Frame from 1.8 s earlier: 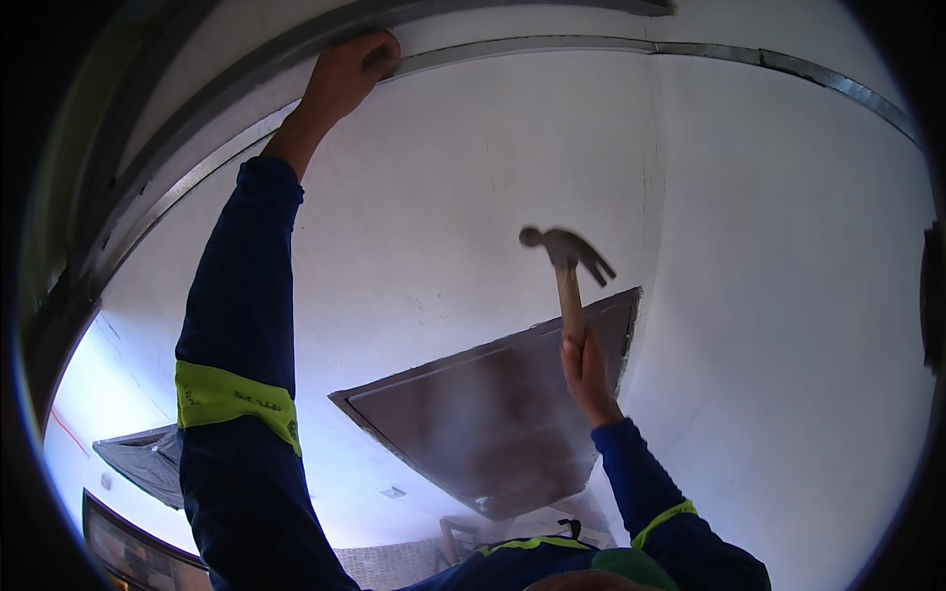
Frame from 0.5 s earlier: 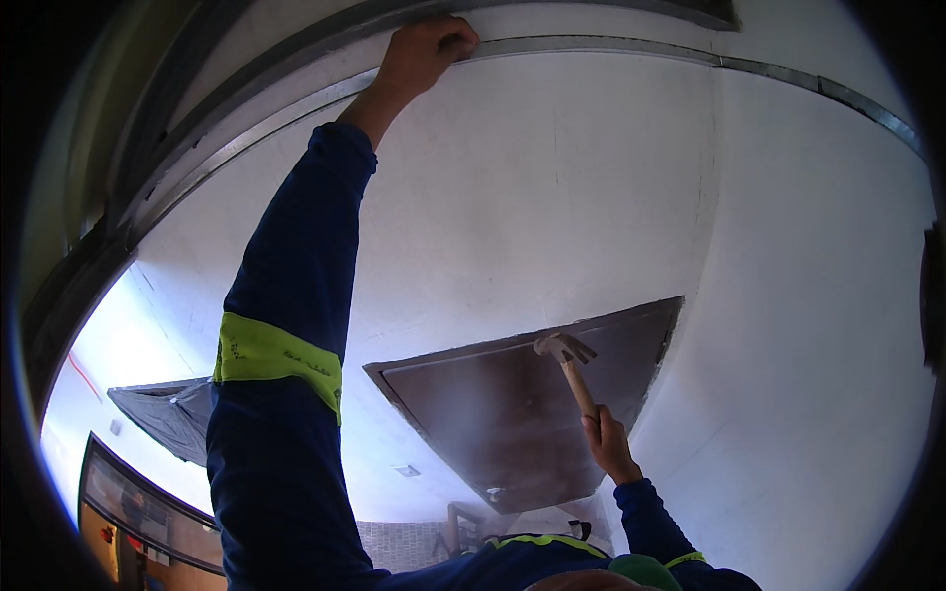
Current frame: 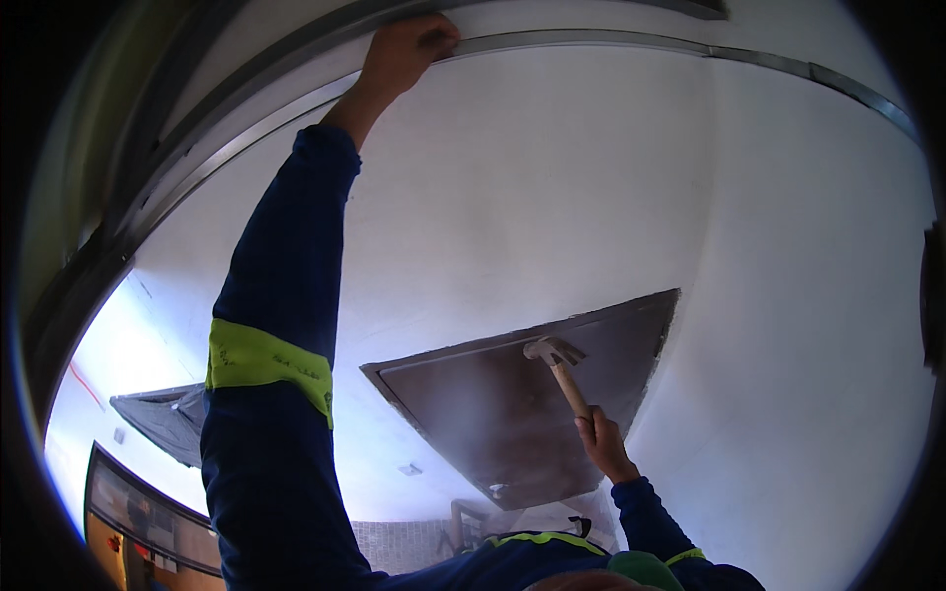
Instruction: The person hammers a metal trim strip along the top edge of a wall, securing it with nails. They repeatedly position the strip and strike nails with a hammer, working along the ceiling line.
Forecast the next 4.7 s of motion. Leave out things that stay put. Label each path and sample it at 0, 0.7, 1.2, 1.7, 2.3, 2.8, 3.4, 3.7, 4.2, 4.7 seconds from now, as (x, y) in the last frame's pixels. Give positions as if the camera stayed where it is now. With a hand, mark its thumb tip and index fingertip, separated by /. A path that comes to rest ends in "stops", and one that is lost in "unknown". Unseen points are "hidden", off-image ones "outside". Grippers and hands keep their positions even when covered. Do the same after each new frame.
claw hammer with wooden handle: (565, 378) (566, 390) (610, 176) (602, 75) (602, 72) (619, 87) (573, 80) (584, 83) (569, 79) (575, 79)
left hand: (453, 40)/(452, 35) (454, 40)/(459, 36) (466, 37)/(469, 30) (464, 36)/(466, 29) (491, 30)/(493, 29) stops
right hand: (577, 420)/(584, 416) (579, 429)/(585, 427) (615, 248)/(620, 246) (610, 132)/(619, 133) (610, 132)/(623, 130) (620, 153)/(624, 153) (581, 144)/(590, 142) (584, 146)/(593, 144) (574, 143)/(584, 137) (576, 141)/(586, 143)

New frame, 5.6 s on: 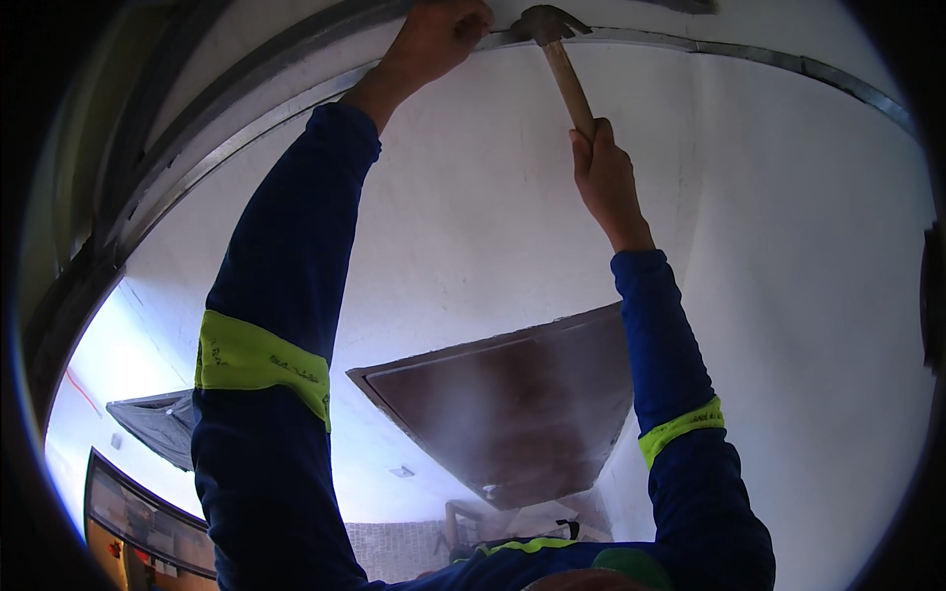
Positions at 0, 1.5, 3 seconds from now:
right hand: (573, 131)/(587, 134) (570, 135)/(583, 136) (555, 143)/(567, 142)

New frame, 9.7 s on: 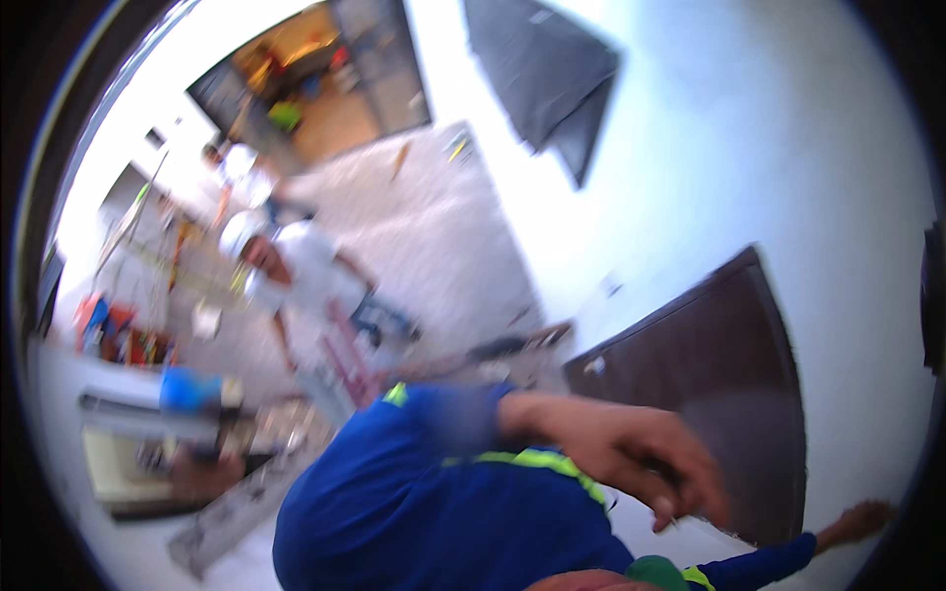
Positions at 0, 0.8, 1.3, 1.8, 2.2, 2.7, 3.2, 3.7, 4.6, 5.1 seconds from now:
claw hammer with wooden handle: hidden hidden (722, 527) (793, 520) hidden hidden hidden hidden hidden hidden

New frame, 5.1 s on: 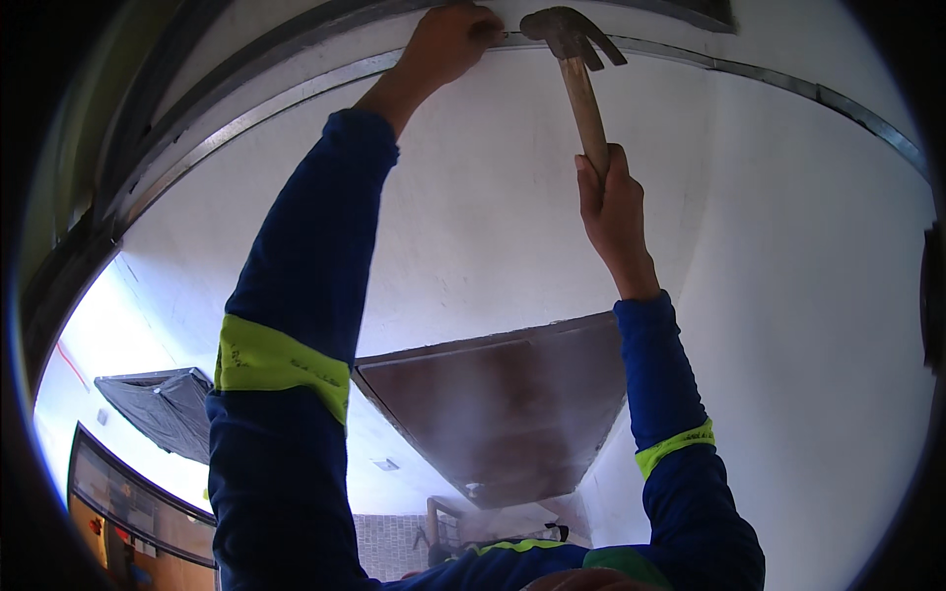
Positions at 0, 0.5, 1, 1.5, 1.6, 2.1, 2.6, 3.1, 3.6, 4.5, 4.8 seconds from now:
claw hammer with wooden handle: (579, 89) (660, 86) (709, 107) (712, 159) (590, 90) (603, 67) (572, 73) (648, 70) (716, 100) (722, 95) (588, 58)
left hand: (492, 34)/(494, 32) (466, 56)/(465, 52) stops
right hand: (580, 158)/(593, 159) (588, 144)/(602, 140) (592, 151)/(601, 148) (585, 161)/(593, 157) (573, 144)/(588, 142) (591, 144)/(586, 158) (571, 155)/(581, 159) (601, 152)/(608, 150) (608, 152)/(611, 145) (623, 157)/(624, 155) (587, 130)/(604, 132)

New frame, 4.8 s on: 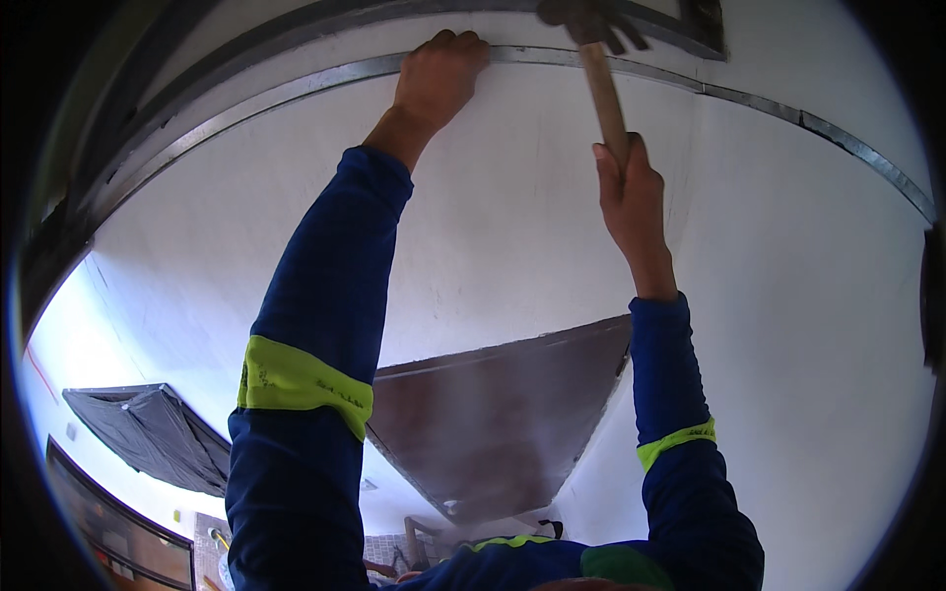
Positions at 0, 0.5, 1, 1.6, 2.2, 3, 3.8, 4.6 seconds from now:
claw hammer with wooden handle: (600, 78) (613, 83) (618, 85) (723, 137) (654, 116) (709, 109) (604, 85) (571, 95)
right hand: (596, 146)/(608, 149) (601, 155)/(608, 157) (606, 159)/(614, 159) (633, 172)/(631, 177) (595, 152)/(602, 155) (636, 157)/(633, 160) (593, 146)/(597, 152) (586, 146)/(595, 151)

